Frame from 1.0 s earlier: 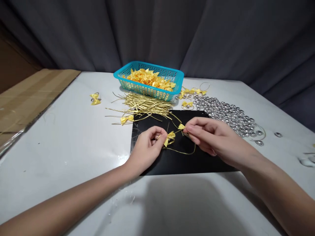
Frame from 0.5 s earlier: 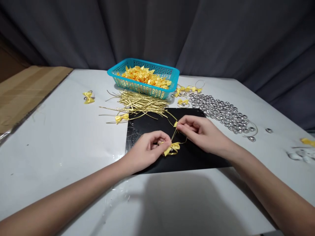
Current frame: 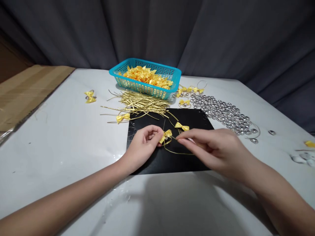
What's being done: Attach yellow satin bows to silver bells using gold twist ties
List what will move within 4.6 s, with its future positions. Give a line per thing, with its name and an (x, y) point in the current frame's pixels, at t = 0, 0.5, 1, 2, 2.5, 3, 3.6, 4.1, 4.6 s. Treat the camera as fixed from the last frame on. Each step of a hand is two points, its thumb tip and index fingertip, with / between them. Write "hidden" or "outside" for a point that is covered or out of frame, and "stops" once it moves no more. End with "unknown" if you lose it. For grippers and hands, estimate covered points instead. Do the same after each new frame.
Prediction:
yellow satin bow with silver bell: (166, 136) (167, 137) (166, 133) (167, 135) (166, 134) (167, 136) (177, 156) (169, 138) (168, 137)
thin gold tie cord: (178, 152) (166, 157) (167, 154) (169, 153) (170, 149) (181, 148) (179, 141) (183, 149) (173, 153)
left hand: (167, 132)/(165, 138) (168, 133)/(168, 138) (166, 131)/(167, 133) (168, 131)/(169, 132) (166, 130)/(166, 132) (167, 131)/(167, 135) (178, 150)/(178, 156) (170, 133)/(170, 138) (169, 131)/(170, 135)
right hand: (180, 142)/(177, 145) (175, 148)/(169, 152) (177, 146)/(173, 151) (181, 144)/(181, 151) (185, 137)/(184, 143) (189, 141)/(189, 146) (181, 133)/(180, 134) (187, 136)/(185, 138) (179, 149)/(170, 147)

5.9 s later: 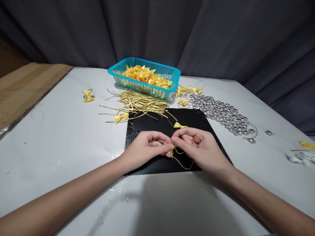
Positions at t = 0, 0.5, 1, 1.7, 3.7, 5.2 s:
yellow satin bow with silver bell: (172, 149) (173, 150) (173, 149) (173, 148) (172, 140) (176, 142)
left hand: (176, 146)/(174, 146) (176, 145)/(174, 148) (175, 145)/(172, 147) (176, 143)/(173, 147) (172, 145)/(174, 137) (176, 146)/(175, 141)

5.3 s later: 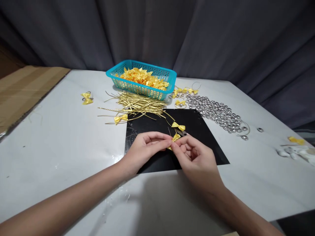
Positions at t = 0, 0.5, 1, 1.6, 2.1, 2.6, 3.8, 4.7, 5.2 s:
yellow satin bow with silver bell: (174, 140) (171, 140) (168, 142) (175, 156) (171, 146) (172, 146) (168, 141) (169, 145) (169, 147)
thin gold tie cord: hidden hidden (176, 155) (172, 141) (174, 155) hidden (180, 151) (169, 162) (171, 167)
left hand: (174, 142)/(173, 140) (172, 139)/(171, 142) (169, 138)/(169, 139) (175, 150)/(176, 152) (171, 140)/(172, 144) (171, 141)/(172, 143) (169, 134)/(170, 139) (171, 138)/(171, 144) (171, 140)/(172, 144)
right hand: (172, 144)/(175, 151) (170, 145)/(171, 151) (181, 150)/(182, 156) (174, 134)/(173, 136) (182, 151)/(177, 155) (178, 157)/(169, 157) (188, 139)/(186, 141) (177, 156)/(174, 157) (166, 134)/(167, 138)

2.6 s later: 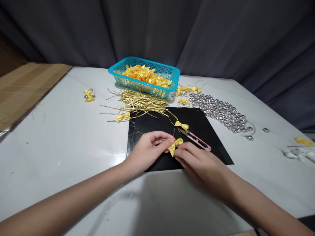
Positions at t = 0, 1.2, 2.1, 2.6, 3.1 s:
yellow satin bow with silver bell: (175, 146) (172, 140) (173, 144) stops
thin gold tie cord: hidden (184, 150) (173, 161) (175, 167) (175, 167)
left hand: (175, 141)/(176, 142) (173, 133)/(173, 138) (175, 137)/(175, 143) stops
right hand: (182, 156)/(172, 156) (193, 138)/(190, 141) (181, 156)/(178, 156) (170, 133)/(170, 137) (170, 129)/(172, 134)

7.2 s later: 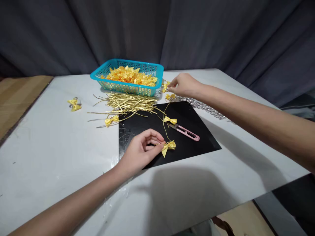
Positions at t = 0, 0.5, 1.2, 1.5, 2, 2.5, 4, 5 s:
yellow satin bow with silver bell: (168, 147) (164, 146) (168, 146) (157, 132) (161, 133) (161, 137) (164, 141) (165, 141)
thin gold tie cord: (164, 121) (168, 108) (168, 109) (166, 109) (167, 126) (168, 144) (169, 147) (187, 114)
left hand: (166, 144)/(163, 142) (164, 142)/(161, 140) (167, 142)/(167, 144) (159, 134)/(157, 131) (163, 136)/(159, 121) (165, 139)/(164, 133) (169, 148)/(159, 138) (169, 149)/(158, 144)
right hand: (169, 88)/(171, 89) (165, 142)/(162, 142) (167, 137)/(170, 140) (165, 127)/(173, 121) (160, 137)/(163, 138) (166, 133)/(168, 138) (156, 127)/(156, 131) (211, 71)/(203, 70)

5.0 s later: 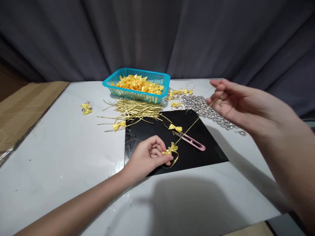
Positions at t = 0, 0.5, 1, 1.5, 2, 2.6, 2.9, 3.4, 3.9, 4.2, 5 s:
yellow satin bow with silver bell: (171, 149) (173, 150) (173, 147) (174, 149) (176, 150) (173, 151) (174, 151) (177, 150) (176, 153) (174, 157) (173, 156)
thin gold tie cord: (193, 124) (187, 135) (179, 148) (170, 163) (183, 159) (198, 154) (199, 154) (194, 152) (198, 153) (185, 155) (184, 156)
left hand: (175, 158)/(164, 151) (176, 158)/(167, 156) (175, 155)/(172, 153) (172, 153)/(174, 149) (172, 151)/(176, 151) (173, 149)/(174, 155) (172, 151)/(173, 155) (176, 155)/(176, 152) (174, 153)/(175, 157) (175, 153)/(175, 158) (173, 151)/(172, 155)

